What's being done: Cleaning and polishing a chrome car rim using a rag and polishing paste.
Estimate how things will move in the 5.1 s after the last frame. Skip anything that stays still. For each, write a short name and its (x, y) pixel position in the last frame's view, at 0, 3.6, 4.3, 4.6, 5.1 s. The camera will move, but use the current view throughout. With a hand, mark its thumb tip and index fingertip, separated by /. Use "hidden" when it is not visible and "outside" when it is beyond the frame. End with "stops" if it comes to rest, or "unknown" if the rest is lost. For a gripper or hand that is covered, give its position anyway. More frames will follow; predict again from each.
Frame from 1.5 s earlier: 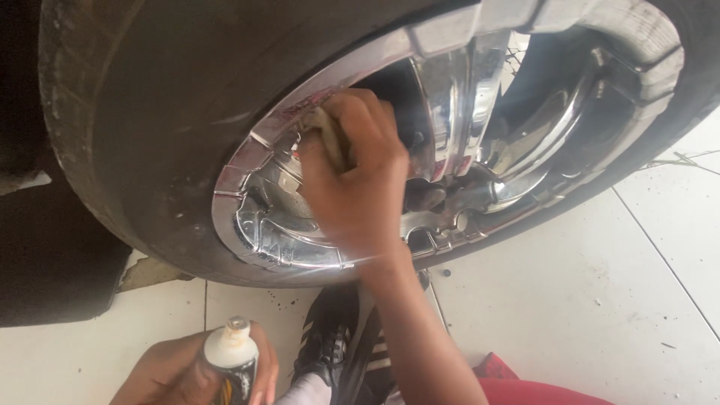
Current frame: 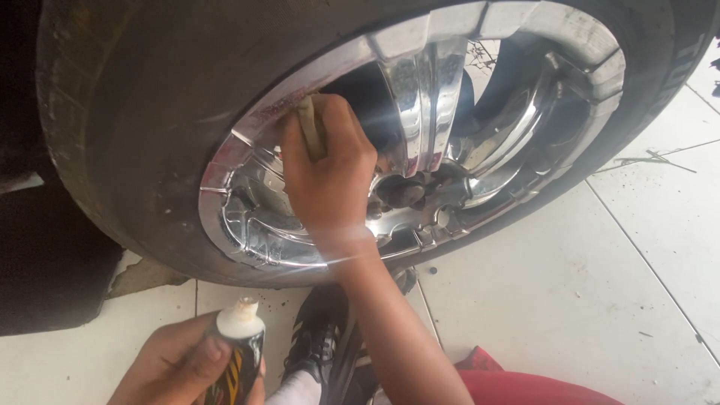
polishing paste tube: (234, 366) (234, 399) (257, 382) (255, 388) (232, 381)
dirty beige rag: (312, 126) (354, 117) (323, 136) (348, 114) (314, 154)
left hand: (227, 343)/(261, 356) (224, 371)/(260, 351) (259, 322)/(288, 355) (259, 329)/(290, 345) (220, 333)/(250, 346)
right hand: (307, 105)/(310, 114) (340, 100)/(334, 109) (311, 121)/(316, 115) (308, 105)/(329, 87) (303, 147)/(323, 105)

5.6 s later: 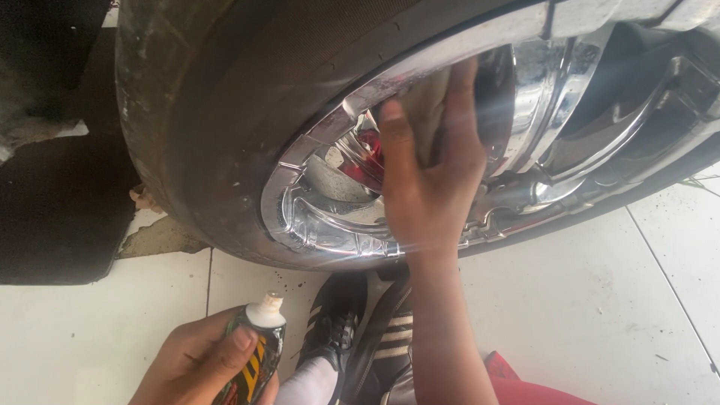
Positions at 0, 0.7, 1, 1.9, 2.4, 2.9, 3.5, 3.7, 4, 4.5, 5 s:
polishing paste tube: (250, 366) (261, 364) (261, 357) (263, 356) (266, 356) (263, 357) (262, 356) (279, 364) (303, 373) (354, 371) (378, 354)
dirty beige rag: (425, 113) (394, 129) (359, 137) (367, 138) (366, 137) (369, 131) (374, 134) (370, 133) (463, 254) (448, 339) (434, 391)
left hand: (244, 318)/(265, 340) (255, 315)/(273, 337) (261, 310)/(276, 339) (269, 299)/(279, 338) (274, 300)/(290, 339) (269, 301)/(283, 338) (267, 303)/(281, 342) (289, 313)/(308, 337) (321, 326)/(336, 344) (385, 362)/(399, 356) (391, 368)/(408, 338)
right hand: (393, 107)/(458, 54) (357, 138)/(432, 61) (334, 151)/(368, 92) (340, 152)/(374, 93) (337, 152)/(358, 92) (343, 150)/(372, 85) (347, 150)/(376, 86) (360, 180)/(363, 144) (440, 286)/(445, 265) (442, 347)/(448, 318) outside/(413, 331)

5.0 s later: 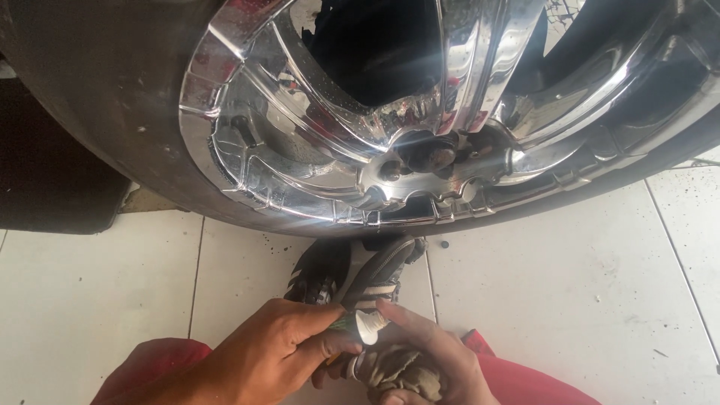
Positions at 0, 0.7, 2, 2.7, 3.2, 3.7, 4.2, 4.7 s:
polishing paste tube: (340, 328) (339, 327) (329, 319) (343, 328) (348, 335) (348, 344) stops
dirty beige rag: (399, 371) (394, 375) (406, 339) (398, 364) (395, 374) (389, 383) stops
left hand: (351, 344)/(375, 314) (345, 335)/(367, 323) (348, 342)/(371, 314) (344, 346)/(348, 344) (347, 351)/(348, 345) (349, 360)/(361, 350) (346, 364)/(369, 339) (347, 360)/(371, 338)
right hand: (385, 394)/(387, 306) (376, 394)/(383, 301) (394, 353)/(409, 277) (376, 382)/(399, 298) (376, 396)/(401, 307) (369, 403)/(391, 313) (366, 403)/(384, 317) (364, 404)/(383, 317)

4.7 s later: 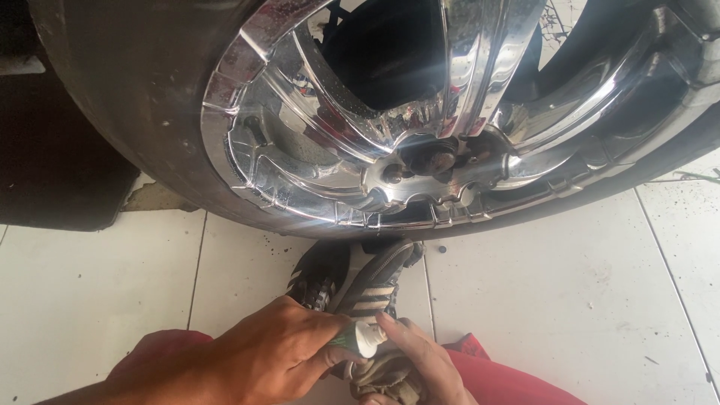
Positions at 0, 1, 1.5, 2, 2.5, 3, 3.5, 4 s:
polishing paste tube: (347, 339) (348, 335) (346, 336) (330, 326) (301, 321) (288, 312) (283, 316) (283, 319)
dirty beige rag: (385, 377) (386, 372) (390, 370) (418, 365) (512, 255) (525, 121) (545, 73) (507, 113)
left hand: (349, 351)/(373, 331) (353, 345)/(378, 326) (354, 350)/(369, 340) (335, 345)/(341, 342) (308, 327)/(318, 314) (298, 318)/(307, 305) (293, 325)/(299, 306) (296, 325)/(302, 310)
right hand: (364, 396)/(384, 313) (370, 392)/(388, 315) (374, 388)/(381, 314) (423, 379)/(410, 295) (515, 259)/(540, 183) (570, 87)/(635, 18) outside (542, 16)/outside

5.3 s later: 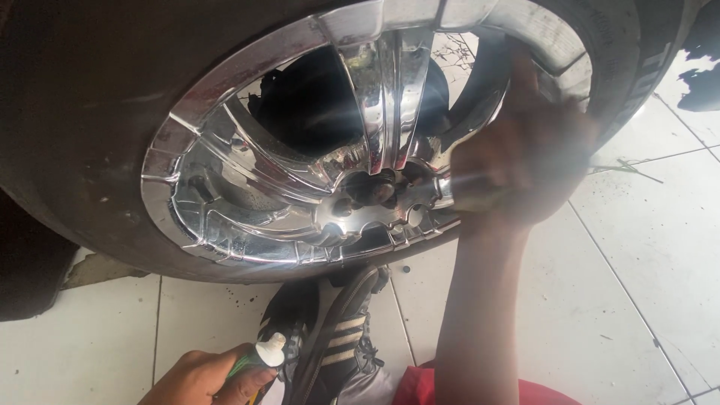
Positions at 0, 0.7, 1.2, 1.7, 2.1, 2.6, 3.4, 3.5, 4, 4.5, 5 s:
dirty beige rag: (478, 196) (405, 156) (438, 142) (449, 123) hidden hidden hidden hidden hidden hidden hidden
left hand: (255, 374)/(264, 363) (256, 371)/(268, 360) (258, 377)/(268, 359) (261, 373)/(263, 371) (258, 374)/(260, 374) (260, 375)/(261, 378) (256, 370)/(256, 375) (256, 371)/(255, 376) (256, 369)/(255, 375) (257, 369)/(258, 370) (256, 368)/(254, 379)
right hand: (577, 63)/(514, 37) (425, 115)/(459, 38) (449, 124)/(467, 26) (458, 124)/(463, 33) (500, 138)/(501, 37) (494, 103)/(484, 25) (512, 142)/(520, 144) (511, 146)/(516, 103) (507, 148)/(513, 152) (457, 116)/(466, 23) (501, 130)/(508, 112)

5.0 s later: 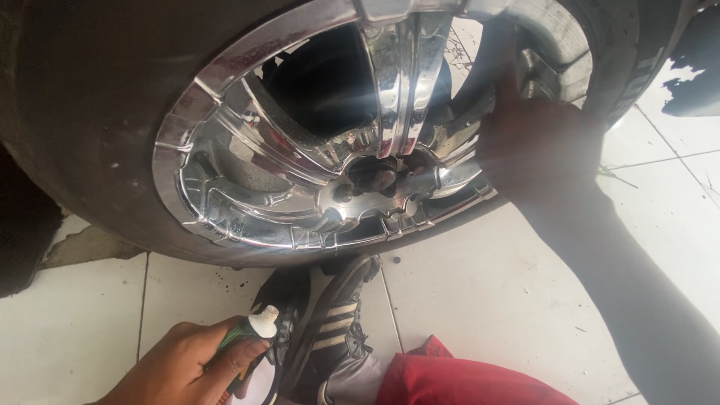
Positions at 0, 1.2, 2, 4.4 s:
polishing paste tube: (240, 347) (180, 345) (157, 350) hidden
dirty beige rag: hidden (483, 57) (482, 48) (504, 36)
left hand: (258, 344)/(255, 356) (188, 341)/(192, 320) (162, 348)/(162, 319) unknown
right hand: (507, 122)/(515, 106) (480, 68)/(526, 36) (454, 78)/(474, 65) (490, 58)/(523, 21)

